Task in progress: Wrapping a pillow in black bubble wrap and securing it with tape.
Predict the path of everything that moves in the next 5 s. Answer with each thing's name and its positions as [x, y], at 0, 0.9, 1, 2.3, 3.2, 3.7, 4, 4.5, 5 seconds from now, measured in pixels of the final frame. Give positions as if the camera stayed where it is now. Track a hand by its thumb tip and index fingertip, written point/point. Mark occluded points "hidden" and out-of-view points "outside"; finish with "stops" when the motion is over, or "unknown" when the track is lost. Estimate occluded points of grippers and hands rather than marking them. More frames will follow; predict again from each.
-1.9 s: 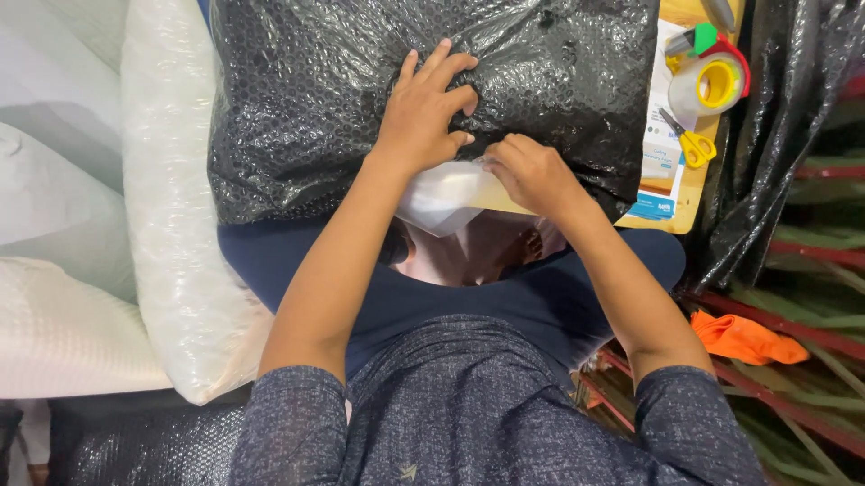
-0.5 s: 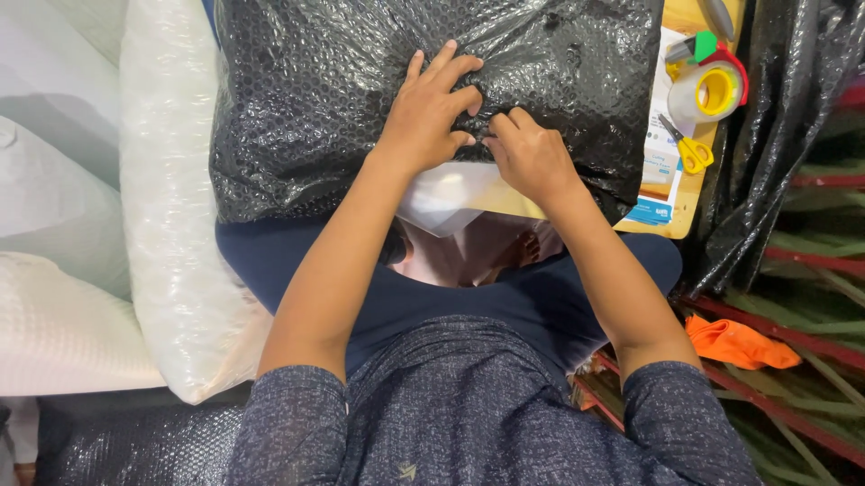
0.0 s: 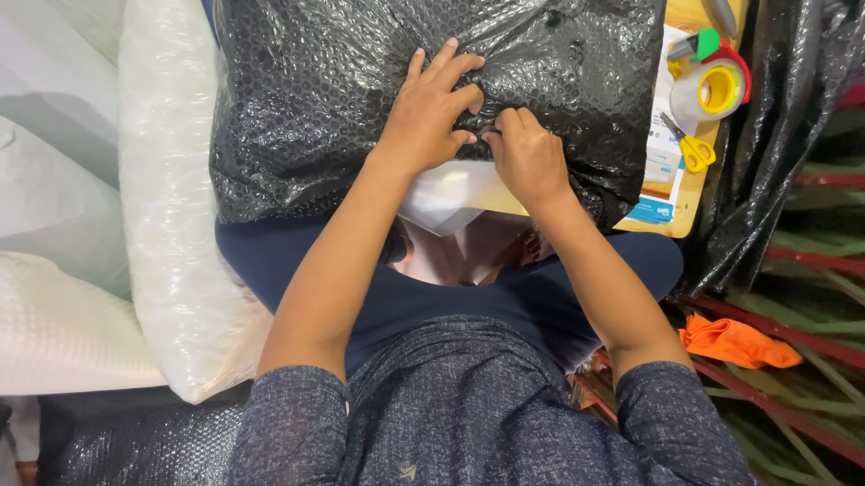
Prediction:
pillow in black bubble wrap: [432, 61] [433, 55] [433, 55] [434, 10] [434, 18] [422, 39] [418, 43] [413, 48] [409, 35]
left hand: [472, 137]/[468, 116] [479, 125]/[469, 116] [479, 124]/[469, 115] [493, 123]/[478, 111] [513, 145]/[519, 75] [494, 166]/[520, 108] [495, 177]/[528, 134] [501, 188]/[520, 138] [542, 198]/[557, 139]
right hand: [488, 134]/[505, 133] [491, 132]/[516, 130] [489, 129]/[519, 133] [512, 124]/[541, 126] [629, 164]/[645, 141] [591, 250]/[600, 234] [628, 246]/[617, 245] [644, 194]/[634, 194] [650, 161]/[632, 167]

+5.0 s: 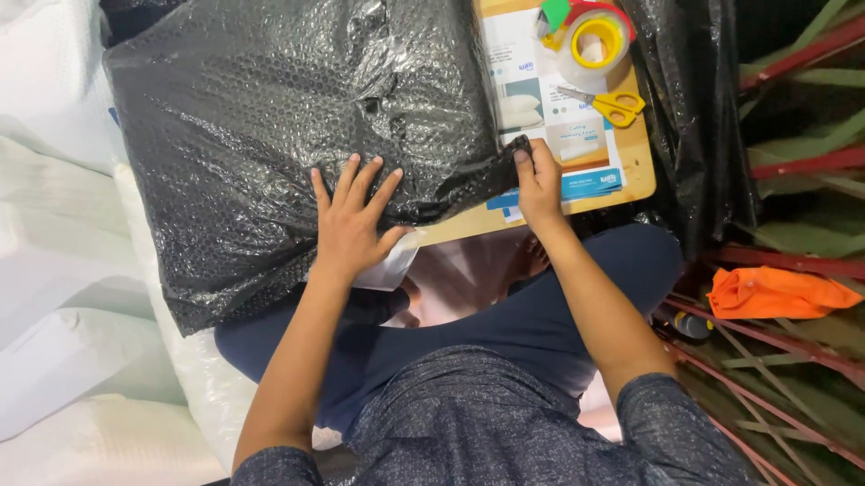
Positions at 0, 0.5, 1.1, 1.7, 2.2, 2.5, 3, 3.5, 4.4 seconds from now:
pillow in black bubble wrap: [300, 132] [299, 137] [288, 128] [319, 115] [285, 146] stops
tape dispenser with clear tape roll: [589, 40] [589, 40] [589, 40] [572, 29] [543, 48] [406, 217] [347, 283] [361, 303] [366, 314]
left hand: [417, 226]/[401, 172] [450, 226]/[431, 171] [480, 200]/[494, 170] [480, 246]/[496, 206] [393, 235]/[369, 207] [347, 219]/[378, 176] [321, 275]/[333, 241] [331, 274]/[352, 251] [340, 280]/[360, 260]
right hand: [522, 147]/[514, 157] [487, 156]/[496, 152] [481, 167]/[479, 170] [598, 17]/outside [553, 44]/[574, 17] [405, 220]/[410, 193] [332, 259]/[330, 223] [351, 262]/[353, 265] [369, 254]/[378, 258]

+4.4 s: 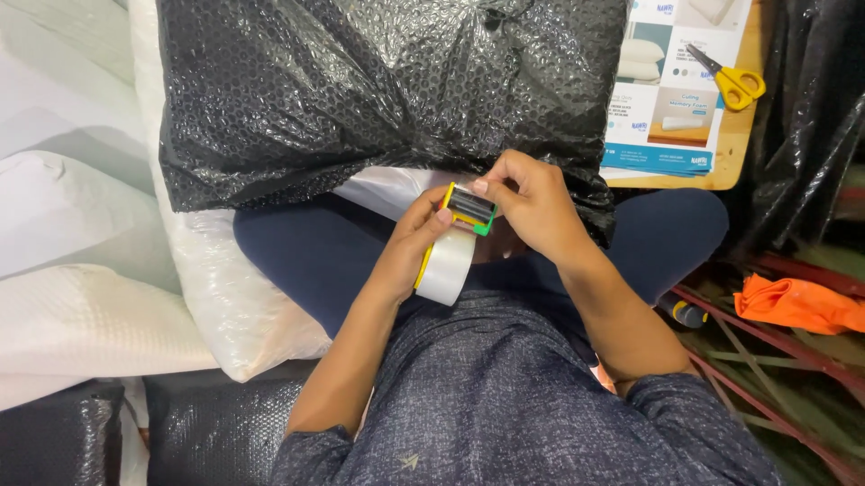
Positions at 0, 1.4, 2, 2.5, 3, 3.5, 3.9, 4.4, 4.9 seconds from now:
tape dispenser with clear tape roll: [451, 246] [441, 256] [441, 250] [445, 241] [484, 232] [576, 221] [706, 55] [710, 14] outside
piece of clear tape: hidden hidden hidden hidden hidden [578, 168] [698, 145] [711, 101] [759, 27]
left hand: [450, 205]/[465, 187] [453, 213]/[463, 213] [457, 218]/[461, 210] [465, 217]/[469, 203] [506, 239]/[504, 203] [597, 257]/[604, 203] [723, 1]/outside outside outside
right hand: [481, 183]/[489, 190] [462, 221]/[466, 217] [466, 206]/[471, 215] [476, 192]/[482, 203] [502, 202]/[509, 210] [603, 148]/[603, 160] [733, 142]/[703, 154] [763, 62]/[742, 70] [794, 14]/[774, 12]

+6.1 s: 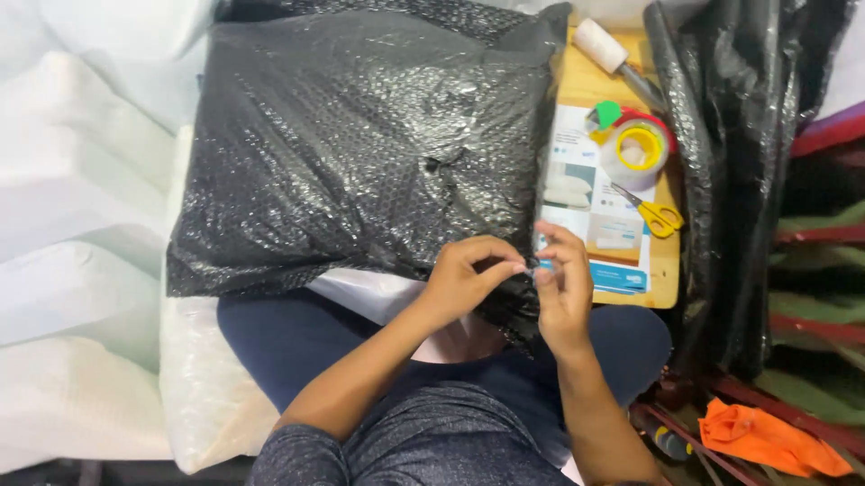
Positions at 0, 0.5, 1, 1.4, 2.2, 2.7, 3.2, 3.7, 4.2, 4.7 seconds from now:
pillow in black bubble wrap: [372, 151] [372, 151] [372, 151] [372, 151] [363, 161] stops
piece of clear tape: [535, 257] [390, 313] [368, 337] [412, 352] [565, 338] [571, 263] [581, 231] [576, 221] [561, 223] [557, 225]
left hand: [525, 266]/[524, 261] [392, 333]/[394, 330] [353, 325]/[355, 317] [412, 342]/[409, 335] [472, 315]/[515, 292] [501, 316]/[513, 277] [499, 279]/[500, 253] [482, 309]/[496, 247] [493, 284]/[495, 238] [462, 284]/[456, 258]
right hand: [540, 269]/[538, 256] [398, 321]/[401, 305] [424, 316]/[385, 333] [418, 343]/[417, 341] [545, 351]/[568, 349] [551, 276]/[586, 261] [547, 239]/[574, 227] [548, 229]/[577, 224] [533, 232]/[563, 222] [534, 233]/[560, 226]

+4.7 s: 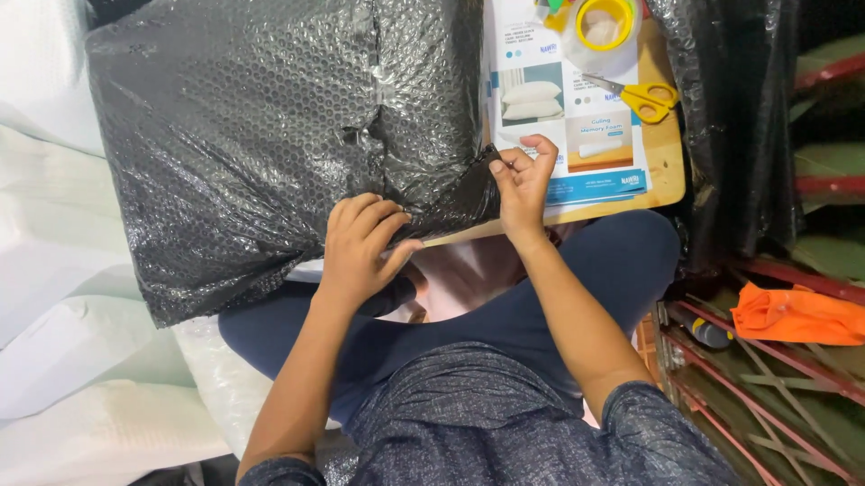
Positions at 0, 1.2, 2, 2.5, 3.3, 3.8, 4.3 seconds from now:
piece of clear tape: [524, 142] [516, 141] [521, 159] [513, 136] [504, 85] [503, 106] [508, 109]
left hand: [424, 245]/[408, 218] [475, 197]/[479, 164] [474, 187]/[468, 154] [473, 195]/[469, 161] [472, 189]/[470, 152] [470, 190]/[465, 153] [473, 173]/[466, 140]
right hand: [500, 159]/[528, 142] [487, 165]/[522, 137] [489, 178]/[526, 157] [478, 159]/[516, 133] [466, 116]/[504, 82] [470, 141]/[503, 103] [476, 138]/[519, 98]

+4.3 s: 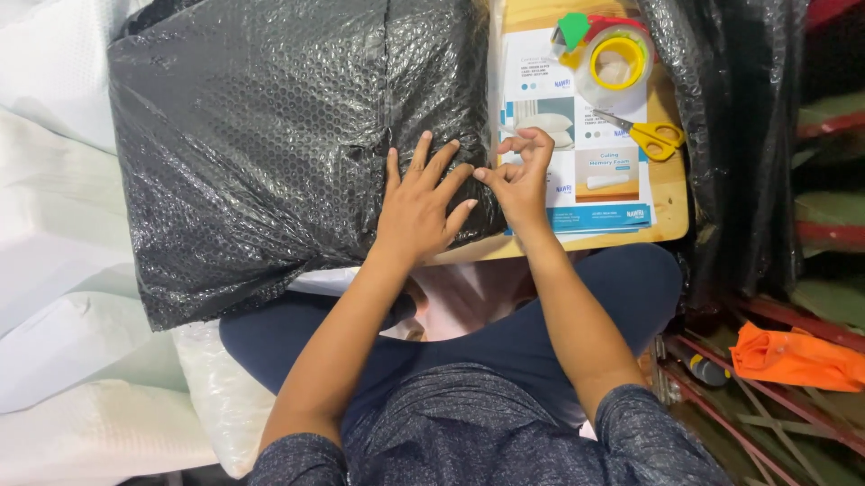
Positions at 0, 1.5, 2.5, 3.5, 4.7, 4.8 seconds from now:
pillow in black bubble wrap: [300, 146] [301, 144] [303, 147] [306, 144] [293, 147] [282, 151]
piece of clear tape: [514, 139] [488, 165] [479, 162] [476, 166] hidden hidden
left hand: [476, 201]/[470, 168] [474, 194]/[466, 163] [475, 196]/[465, 162] [476, 202]/[466, 163] [461, 188]/[464, 152] [460, 183]/[463, 141]
right hand: [481, 165]/[525, 130] [470, 168]/[483, 159] [471, 164]/[480, 156] [480, 181]/[473, 163] [458, 216]/[464, 167] [456, 222]/[469, 163]

